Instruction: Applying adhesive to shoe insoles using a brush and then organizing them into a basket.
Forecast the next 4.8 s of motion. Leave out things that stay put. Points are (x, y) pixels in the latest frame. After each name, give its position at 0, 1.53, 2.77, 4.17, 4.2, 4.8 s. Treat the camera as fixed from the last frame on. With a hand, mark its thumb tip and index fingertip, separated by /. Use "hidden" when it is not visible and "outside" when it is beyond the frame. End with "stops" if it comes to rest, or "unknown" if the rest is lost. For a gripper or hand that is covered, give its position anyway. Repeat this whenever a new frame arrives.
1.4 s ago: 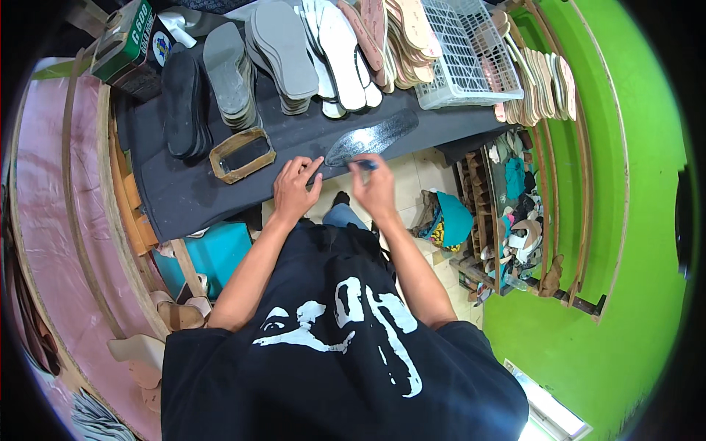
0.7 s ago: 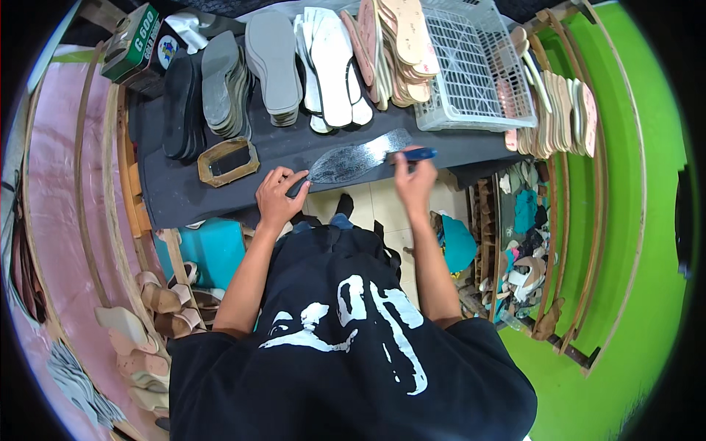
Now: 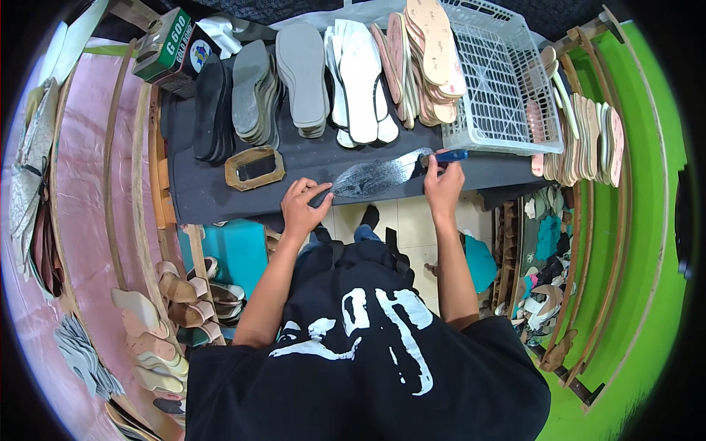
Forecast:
blue-handled brush: (443, 158) (350, 194) (440, 159) (402, 179) (383, 188) (370, 189)
right hand: (428, 158)/(431, 157) (350, 190)/(352, 187) (423, 159)/(427, 158) (416, 180)/(414, 169) (401, 188)/(396, 176) (375, 184)/(374, 178)

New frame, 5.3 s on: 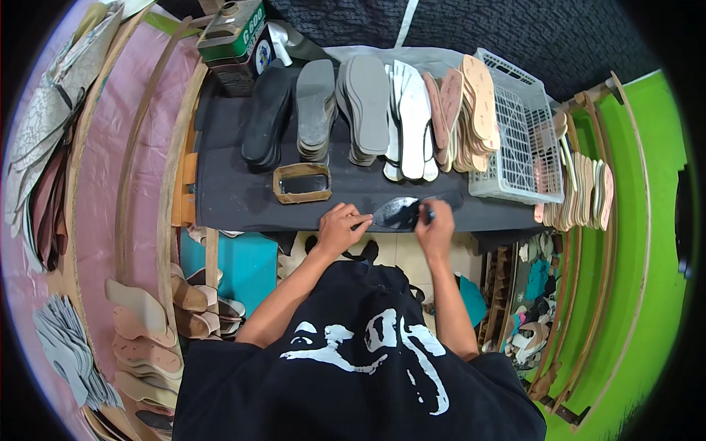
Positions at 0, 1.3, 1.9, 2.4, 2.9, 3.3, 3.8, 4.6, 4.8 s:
blue-handled brush: (426, 213) (333, 171) stops
black insole: (414, 211) (424, 208) (418, 211) (422, 210) (430, 219) (489, 211) (527, 130) (471, 119) (467, 120)
left hand: (369, 221)/(370, 217) (321, 212)/(313, 191) (387, 237)/(381, 194) (387, 238)/(385, 201) (388, 244)/(392, 198) (444, 212)/(419, 162) (513, 73)/(498, 66) (474, 90)/(473, 80) (473, 90)/(472, 80)
right hand: (422, 211)/(424, 205) (362, 189)/(365, 174) (459, 209)/(462, 185) (454, 214)/(457, 188) (482, 218)/(464, 209) (534, 231)/(516, 214) (544, 181)/(532, 165) (474, 149)/(465, 145) (469, 150)/(462, 145)

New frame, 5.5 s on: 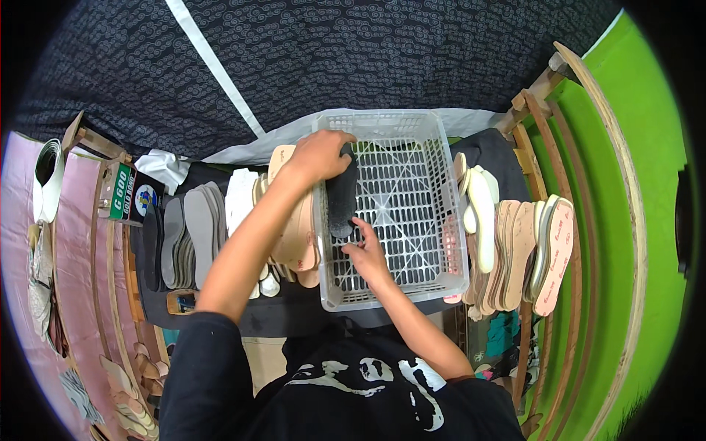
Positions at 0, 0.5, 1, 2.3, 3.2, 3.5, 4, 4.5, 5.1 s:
black insole: (152, 245) (152, 245) (152, 245) (155, 248) (150, 248) (149, 277) (195, 326) (262, 314) (255, 316)
left hand: (341, 161)/(349, 143) (282, 312)/(284, 305) (282, 333)/(277, 308) (167, 286)/(152, 266) (145, 275)/(152, 263) (142, 266)/(158, 261) (153, 313)/(166, 313) (212, 311)/(227, 307) (187, 318)/(201, 306)
right hand: (343, 247)/(352, 221) (299, 306)/(293, 295) (294, 329)/(291, 309) (174, 291)/(175, 268) (167, 278)/(175, 265) (165, 306)/(169, 289) (263, 332)/(264, 317) (318, 311)/(316, 297) (297, 310)/(293, 294)

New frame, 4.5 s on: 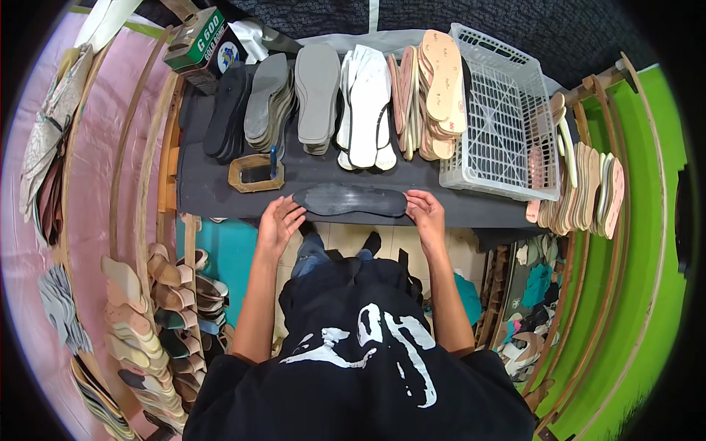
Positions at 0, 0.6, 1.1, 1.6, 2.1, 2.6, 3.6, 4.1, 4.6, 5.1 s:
blue-handled brush: (272, 164) (272, 164) (275, 160) (253, 166) (242, 176) (259, 174) (367, 188) (341, 215) (357, 206) (375, 204)
small brown rectangular glue tray: (256, 173) (256, 173) (256, 173) (258, 176) (259, 187) stops
left hand: (279, 196)/(294, 197) (244, 202)/(263, 192) (252, 189)/(238, 187) (265, 194)/(251, 166) (265, 205)/(251, 174) (259, 203)/(246, 173) (317, 212)/(314, 188) (318, 221)/(320, 206) (302, 236)/(323, 211) (305, 235)/(323, 218)
right hand: (410, 206)/(408, 192) (396, 197)/(397, 178) (283, 169)/(288, 150) (271, 172)/(275, 163) (264, 181)/(267, 172) (275, 176)/(282, 172) (360, 187)/(366, 186) (355, 217)/(351, 205) (365, 213)/(365, 203) (378, 208)/(381, 204)

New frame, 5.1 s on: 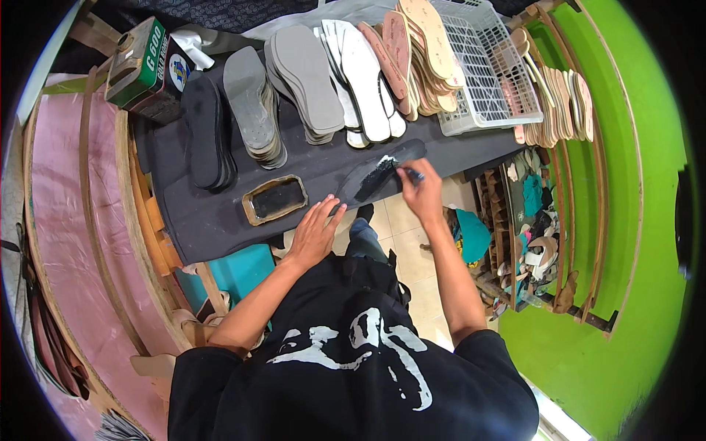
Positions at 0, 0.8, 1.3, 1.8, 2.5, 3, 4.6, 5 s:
blue-handled brush: (408, 172) (394, 180) (439, 148) (437, 151) (446, 156) (445, 156) (398, 169) (432, 158)
left hand: (330, 229)/(345, 205) (333, 220)/(338, 204) (336, 218)/(336, 205) (345, 216)/(339, 198) (348, 208)/(353, 178) (347, 206)/(349, 190) (348, 207)/(347, 200) (348, 205)/(347, 199)
right hand: (398, 175)/(401, 170) (385, 182)/(389, 176) (428, 148)/(430, 147) (430, 148)/(432, 148) (437, 152)/(439, 152) (433, 156)/(436, 156) (396, 161)/(400, 161) (420, 155)/(423, 157)

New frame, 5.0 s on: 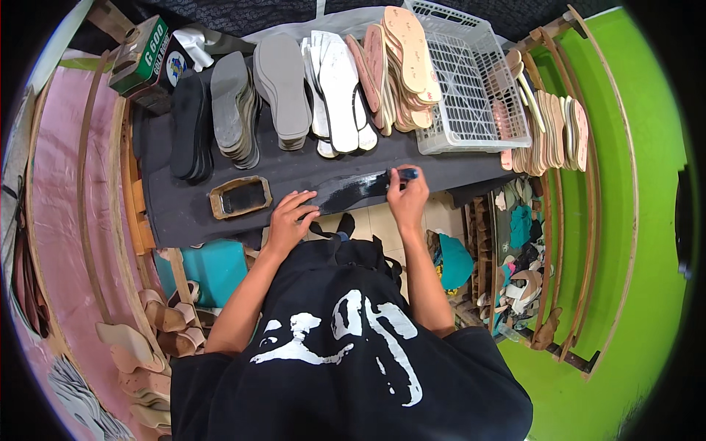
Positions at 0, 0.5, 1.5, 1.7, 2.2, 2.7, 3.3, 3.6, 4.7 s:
blue-handled brush: (405, 175) (408, 165) (411, 157) (403, 156) (368, 187) (348, 197) (346, 180) (383, 171) (352, 175)
black insole: (355, 190) (355, 190) (354, 192) (354, 191) (354, 192) (372, 183) (368, 185) (360, 189) (356, 189)
right hand: (393, 171)/(396, 174) (398, 167)/(403, 167) (397, 161)/(404, 162) (392, 160)/(399, 162) (360, 184)/(367, 184) (349, 189)/(353, 185) (338, 180)/(343, 177) (365, 168)/(370, 170) (336, 180)/(341, 177)

